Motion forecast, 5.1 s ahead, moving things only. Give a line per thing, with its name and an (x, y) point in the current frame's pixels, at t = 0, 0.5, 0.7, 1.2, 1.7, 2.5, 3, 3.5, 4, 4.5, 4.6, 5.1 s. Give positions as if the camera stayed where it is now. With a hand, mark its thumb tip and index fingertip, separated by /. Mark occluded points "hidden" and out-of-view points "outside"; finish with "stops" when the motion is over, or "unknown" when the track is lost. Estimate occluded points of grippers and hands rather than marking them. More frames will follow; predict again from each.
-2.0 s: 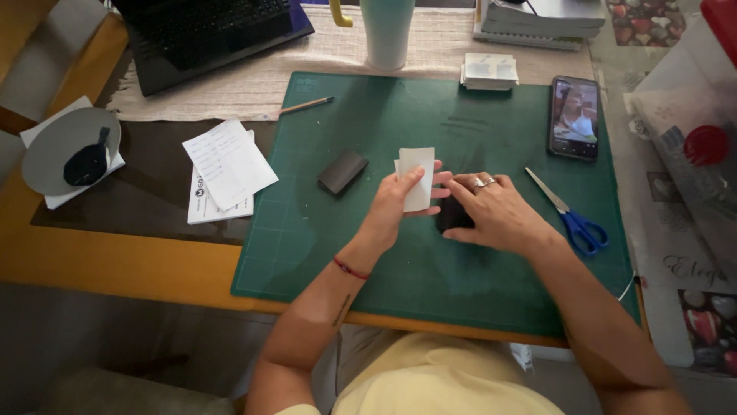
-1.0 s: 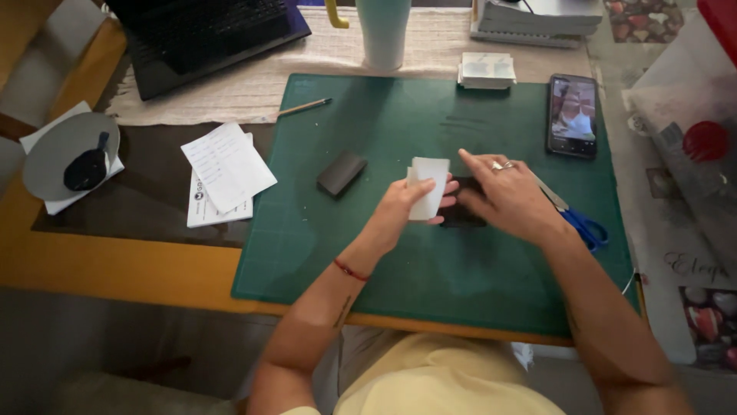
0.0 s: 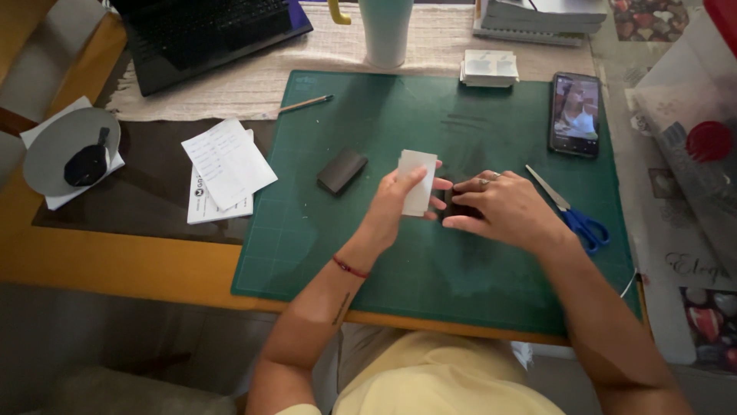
bunch of white-backed cards: (417, 182) (444, 202) (445, 192) (415, 179) (442, 202) (409, 184) (460, 194) hidden hidden hidden hidden hidden
small stack of glossy black cards: (342, 171) (342, 171) (342, 171) (342, 171) (342, 171) (342, 171) (342, 171) (346, 171) (353, 171) (454, 183) (460, 186) (449, 195)
left hand: (424, 167)/(439, 164) (466, 210)/(461, 209) (452, 194)/(451, 193) (426, 166)/(436, 163) (464, 199)/(460, 202) (405, 153)/(436, 160) (453, 200)/(469, 165) (367, 177)/(337, 151) (363, 180)/(346, 156) (447, 207)/(451, 160) (453, 209)/(458, 164) (457, 207)/(469, 193)
right hand: (447, 221)/(453, 202) (454, 203)/(450, 194) (469, 181)/(479, 180) (446, 211)/(451, 197) (459, 195)/(454, 172) (445, 209)/(451, 198) (456, 207)/(453, 194) (456, 209)/(471, 208) (458, 197)/(463, 175) (458, 194)/(458, 159) (456, 194)/(454, 162) (458, 202)/(443, 170)

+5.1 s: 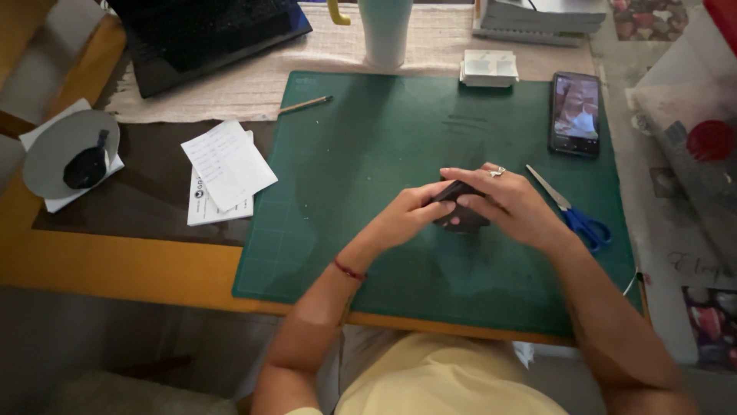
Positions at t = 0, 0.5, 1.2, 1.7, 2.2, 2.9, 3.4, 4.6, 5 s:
small stack of glossy black cards: (451, 194) (435, 182) (409, 168) (417, 171) (420, 172) (423, 174) (436, 181) (434, 178) (425, 176)
left hand: (460, 206)/(471, 192) (453, 197)/(445, 193) (412, 155)/(415, 163) (419, 161)/(423, 166) (422, 162)/(426, 169) (431, 175)/(427, 169) (446, 192)/(439, 177) (445, 188)/(435, 174) (437, 177)/(430, 170)
right hand: (460, 200)/(445, 169) (459, 196)/(462, 163) (468, 186)/(461, 164) (448, 243)/(444, 173) (451, 239)/(445, 167) (449, 227)/(454, 157) (460, 188)/(474, 176) (454, 193)/(469, 183) (488, 158)/(486, 145)

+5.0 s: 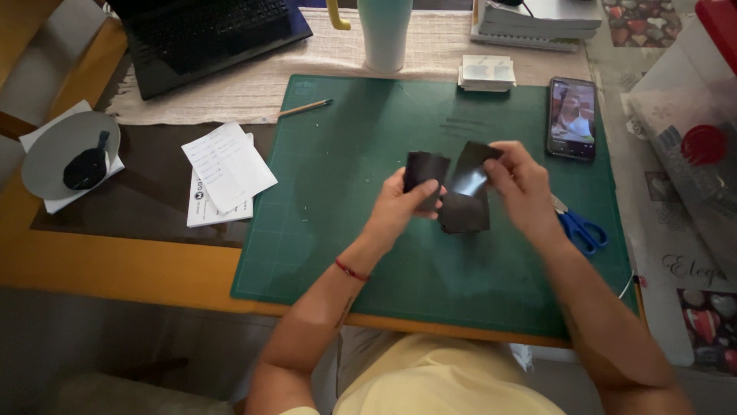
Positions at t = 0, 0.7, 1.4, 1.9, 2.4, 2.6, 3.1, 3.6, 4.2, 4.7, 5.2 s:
left hand: (436, 181)/(430, 175) (432, 180)/(430, 175) (451, 201)/(446, 181) (430, 178)/(424, 173) (433, 179)/(429, 173) (433, 185)/(430, 175) (445, 193)/(438, 176) (429, 176)/(425, 174) (441, 189)/(431, 173) (449, 193)/(439, 177) (428, 174)/(429, 172)
right hand: (486, 163)/(484, 150) (469, 196)/(476, 167) (457, 189)/(463, 186) (488, 169)/(485, 146) (462, 200)/(468, 168) (463, 195)/(471, 167) (459, 186)/(470, 174) (468, 179)/(485, 186) (464, 184)/(476, 175) (475, 174)/(475, 164) (461, 196)/(455, 174)

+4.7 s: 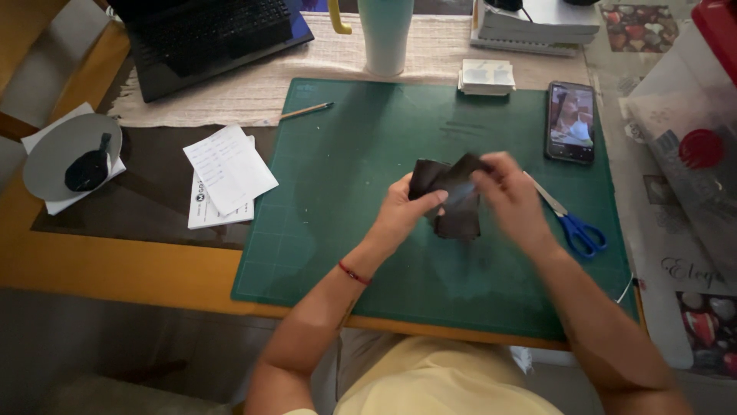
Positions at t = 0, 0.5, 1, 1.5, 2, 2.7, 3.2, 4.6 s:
left hand: (450, 195)/(440, 180) (430, 177)/(431, 175) (448, 196)/(438, 173) (425, 173)/(426, 173) (430, 178)/(430, 177) stops
right hand: (476, 177)/(476, 167) (462, 199)/(457, 177) (453, 204)/(459, 193) (473, 184)/(473, 166) (460, 194)/(461, 177) (483, 171)/(481, 166) (467, 199)/(464, 169) (466, 192)/(461, 175)

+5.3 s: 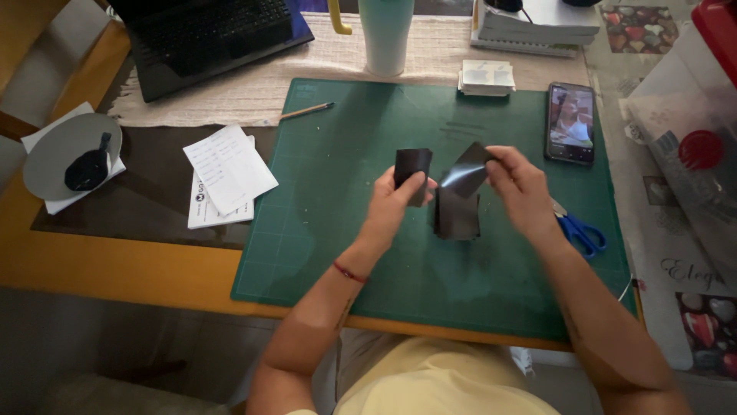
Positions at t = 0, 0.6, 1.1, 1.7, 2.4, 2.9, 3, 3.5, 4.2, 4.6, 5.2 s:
small stack of glossy black cards: (412, 176) (415, 178) (417, 179) (417, 181) (423, 183) (422, 182) (418, 181) (425, 185) (425, 186) (430, 193) (435, 196)
left hand: (424, 175)/(421, 174) (424, 174)/(423, 175) (424, 174)/(424, 175) (423, 176)/(423, 176) (435, 187)/(430, 176) (428, 177)/(429, 176) (419, 172)/(424, 174) (431, 183)/(430, 179) (432, 177)/(434, 181) (436, 186)/(437, 186) (437, 198)/(441, 195)
right hand: (489, 168)/(480, 157) (446, 213)/(450, 176) (441, 248)/(437, 186) (451, 253)/(438, 187) (445, 232)/(447, 179) (478, 181)/(483, 180) (477, 188)/(481, 181) (468, 203)/(493, 216) (490, 172)/(491, 153) (474, 199)/(474, 170) (475, 206)/(472, 174)

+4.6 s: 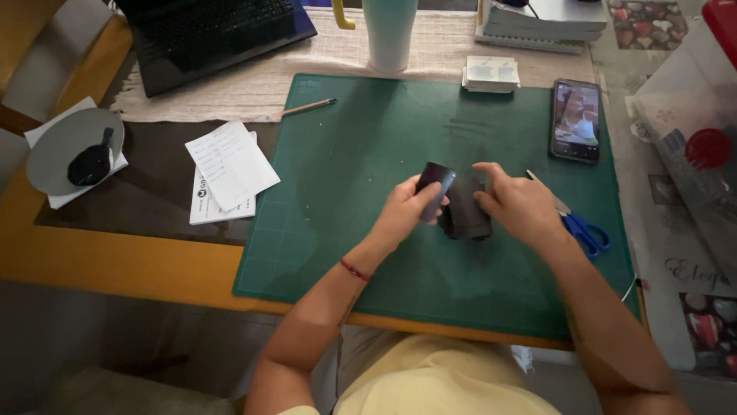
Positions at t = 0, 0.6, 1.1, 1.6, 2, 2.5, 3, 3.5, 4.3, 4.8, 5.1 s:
smartphone: (576, 120) (576, 120) (576, 120) (576, 120) (576, 120) (574, 118) (568, 110) (526, 92) (554, 87) (570, 118) (565, 118)
left hand: (439, 184)/(441, 183) (440, 195)/(444, 193) (453, 200)/(449, 186) (430, 180)/(434, 177) (431, 180)/(437, 178) (430, 180)/(437, 177) (429, 178)/(435, 176) (429, 177)/(437, 174) (430, 177)/(438, 174) (428, 178)/(439, 173) (436, 181)/(439, 172)
right hand: (478, 197)/(477, 168) (478, 204)/(476, 172) (459, 190)/(469, 187) (465, 190)/(464, 176) (523, 148)/(534, 130) (545, 122)/(609, 100) (546, 122)/(606, 90) (503, 112)/(563, 69) (526, 112)/(597, 68) (544, 128)/(615, 92) (527, 118)/(564, 93)

